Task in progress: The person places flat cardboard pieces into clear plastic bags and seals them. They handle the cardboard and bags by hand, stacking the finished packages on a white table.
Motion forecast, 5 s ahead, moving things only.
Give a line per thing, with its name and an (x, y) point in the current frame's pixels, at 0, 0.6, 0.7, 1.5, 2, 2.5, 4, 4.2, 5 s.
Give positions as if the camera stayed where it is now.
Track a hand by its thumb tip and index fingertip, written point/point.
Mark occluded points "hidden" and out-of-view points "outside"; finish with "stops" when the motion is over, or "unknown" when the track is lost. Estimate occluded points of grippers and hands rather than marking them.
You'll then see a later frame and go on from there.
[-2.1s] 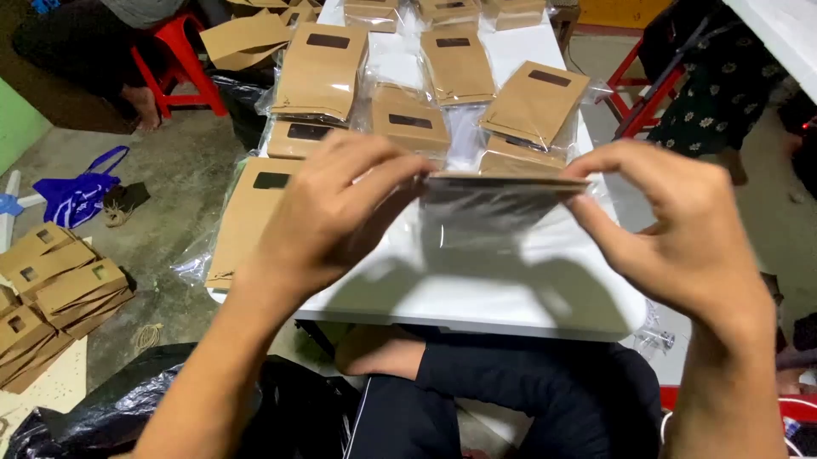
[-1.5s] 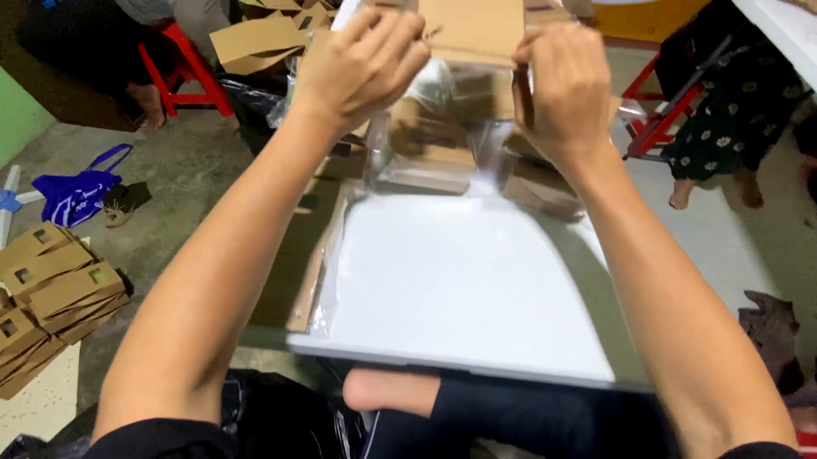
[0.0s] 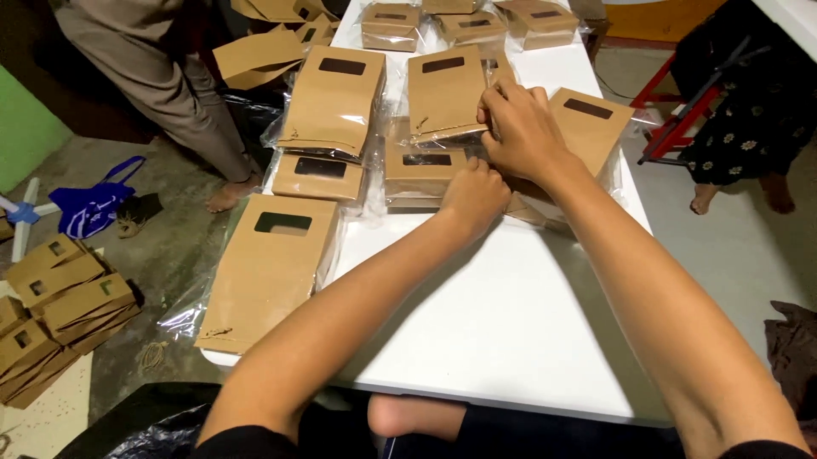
flat cardboard package in clear plastic: (447, 92) (446, 97) (447, 99) (425, 113) stops
bagged bundle of windowed cardboard boxes: (421, 172) (421, 172) (421, 172) (421, 172) (401, 206) (416, 199) stops
stack of clear plastic bags: hidden hidden hidden (478, 240) (467, 331) (428, 335) (515, 320) (518, 314) (527, 326)
single clear plastic bag: hidden hidden hidden hidden hidden hidden (525, 329) (554, 335) (565, 321)
left hand: (483, 196)/(489, 201) (484, 189)/(481, 196) (483, 187)/(478, 192) (447, 270)/(456, 260) (419, 378)/(434, 359) (370, 326)/(393, 320) (470, 352)/(482, 328) (461, 349)/(473, 320) (470, 339)/(478, 326)
right hand: (496, 131)/(485, 122) (493, 129)/(485, 121) (494, 129)/(484, 122) (451, 172)/(450, 145) (402, 230)/(396, 188) (433, 398)/(449, 296) (570, 342)/(554, 325) (600, 347)/(595, 327) (626, 311)/(627, 307)

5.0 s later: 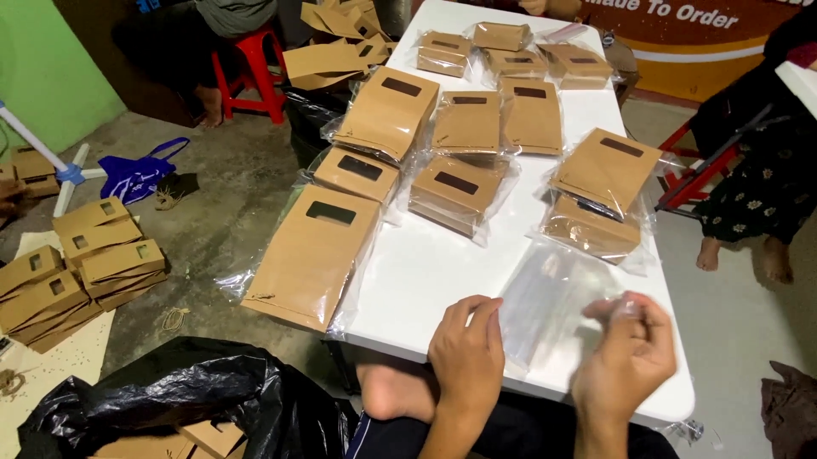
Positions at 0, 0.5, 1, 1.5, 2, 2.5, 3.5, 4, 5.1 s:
single clear plastic bag: (574, 306) (725, 276) (465, 409) (502, 352) (465, 364) (489, 355) (444, 387) (448, 375) (453, 407)
left hand: (491, 313)/(499, 303) (486, 311)/(495, 302) (407, 384)/(471, 286) (435, 347)/(471, 328) (420, 340)/(439, 322) (393, 326)/(411, 324) (305, 320)/(319, 317) (299, 317)/(309, 309) (409, 363)/(420, 368)
right hand: (627, 301)/(628, 298) (763, 364)/(762, 355) (588, 408)/(572, 412) (668, 402)/(655, 402) (609, 400)/(549, 350) (614, 387)/(605, 372) (595, 419)/(571, 365) (594, 384)/(598, 350) (507, 408)/(515, 367)

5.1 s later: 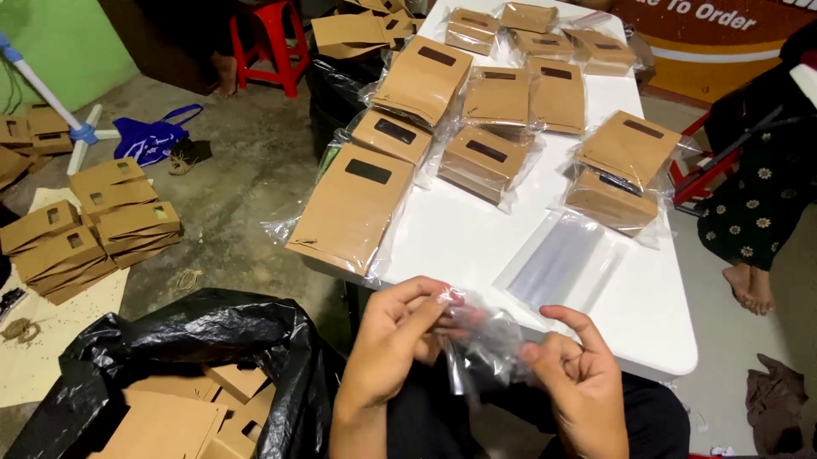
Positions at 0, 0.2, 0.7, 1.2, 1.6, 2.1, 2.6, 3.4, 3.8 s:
single clear plastic bag: (483, 342) (497, 341) (510, 335) (545, 341) (527, 329) (535, 348) (601, 319) (563, 343) (561, 319)
left hand: (449, 297)/(457, 303) (457, 288)/(467, 296) (485, 296)/(483, 289) (540, 303)/(537, 316) (494, 298)/(485, 324) (560, 350)/(539, 324) (551, 347)/(546, 284) (550, 312)/(520, 325) (550, 307)/(553, 277)
right hand: (529, 347)/(537, 314) (541, 334)/(532, 331) (583, 330)/(567, 325) (565, 336)/(570, 325) (544, 329)/(562, 318) (559, 345)/(586, 311) (574, 332)/(601, 314) (601, 322)/(618, 329) (572, 333)/(606, 313)

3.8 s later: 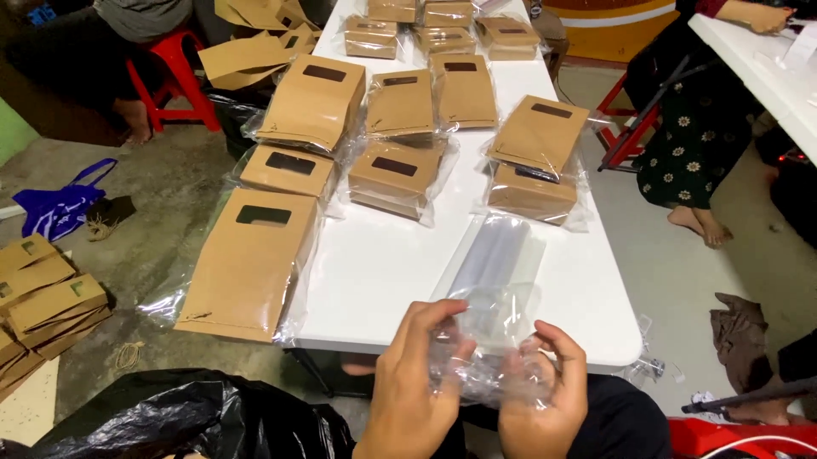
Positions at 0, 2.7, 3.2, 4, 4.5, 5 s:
single clear plastic bag: (488, 347) hidden hidden (435, 388) (413, 351) (423, 355)
bunch of folded brown cardboard pieces: hidden hidden (274, 406) outside outside outside

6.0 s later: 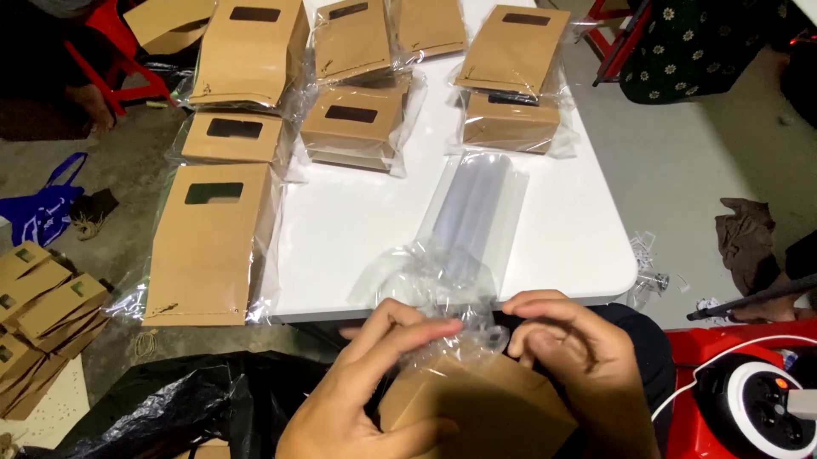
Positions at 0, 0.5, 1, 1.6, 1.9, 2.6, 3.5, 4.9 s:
single clear plastic bag: (431, 300) (469, 299) (447, 289) (454, 277) (409, 273) (401, 248) (437, 213) (434, 227)
bunch of folded brown cardboard pieces: (472, 405) (463, 409) (449, 403) (440, 398) (398, 393) (398, 382) (469, 344) (440, 317)
left hand: (455, 424)/(463, 327) (447, 445)/(452, 370) (419, 430)/(408, 397) (410, 420)/(383, 374) (365, 394)/(325, 352) (346, 338)/(308, 309) (382, 295)/(385, 293) (419, 297)/(407, 251)
right hand: (536, 334)/(515, 320) (576, 371)/(555, 386) (565, 406)/(536, 388) (593, 386)/(532, 389) (498, 386)/(488, 376) (477, 368)/(491, 332) (505, 326)/(535, 260) (480, 334)/(519, 357)

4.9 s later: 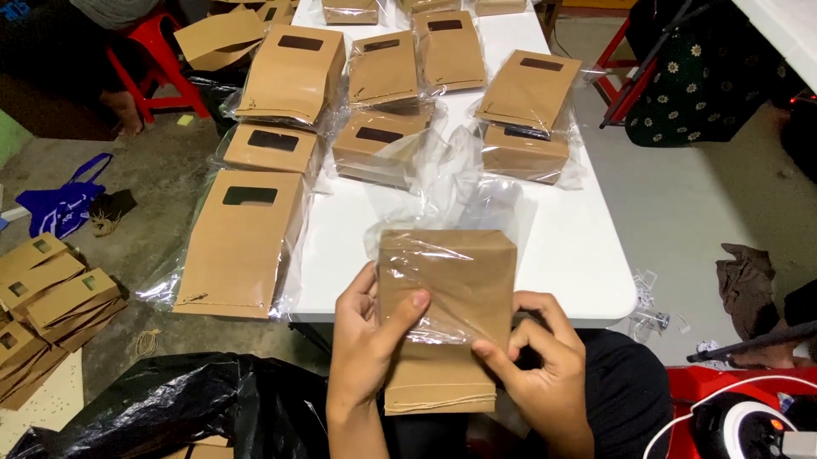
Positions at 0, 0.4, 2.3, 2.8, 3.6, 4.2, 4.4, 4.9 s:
single clear plastic bag: (444, 236) (461, 257) (327, 280) (311, 263) (326, 223) (324, 210) stops
bunch of folded brown cardboard pieces: (444, 319) (453, 327) (338, 294) (318, 271) (318, 221) (319, 212) stops
left hand: (427, 296)/(418, 256) (430, 324)/(386, 257) unknown
right hand: (480, 338)/(515, 363) (526, 345)/(529, 309) (409, 289)/(412, 272) (412, 283)/(417, 225) (381, 284)/(395, 210) (383, 277)/(393, 218) (383, 274)/(388, 219) (400, 271)/(399, 227)

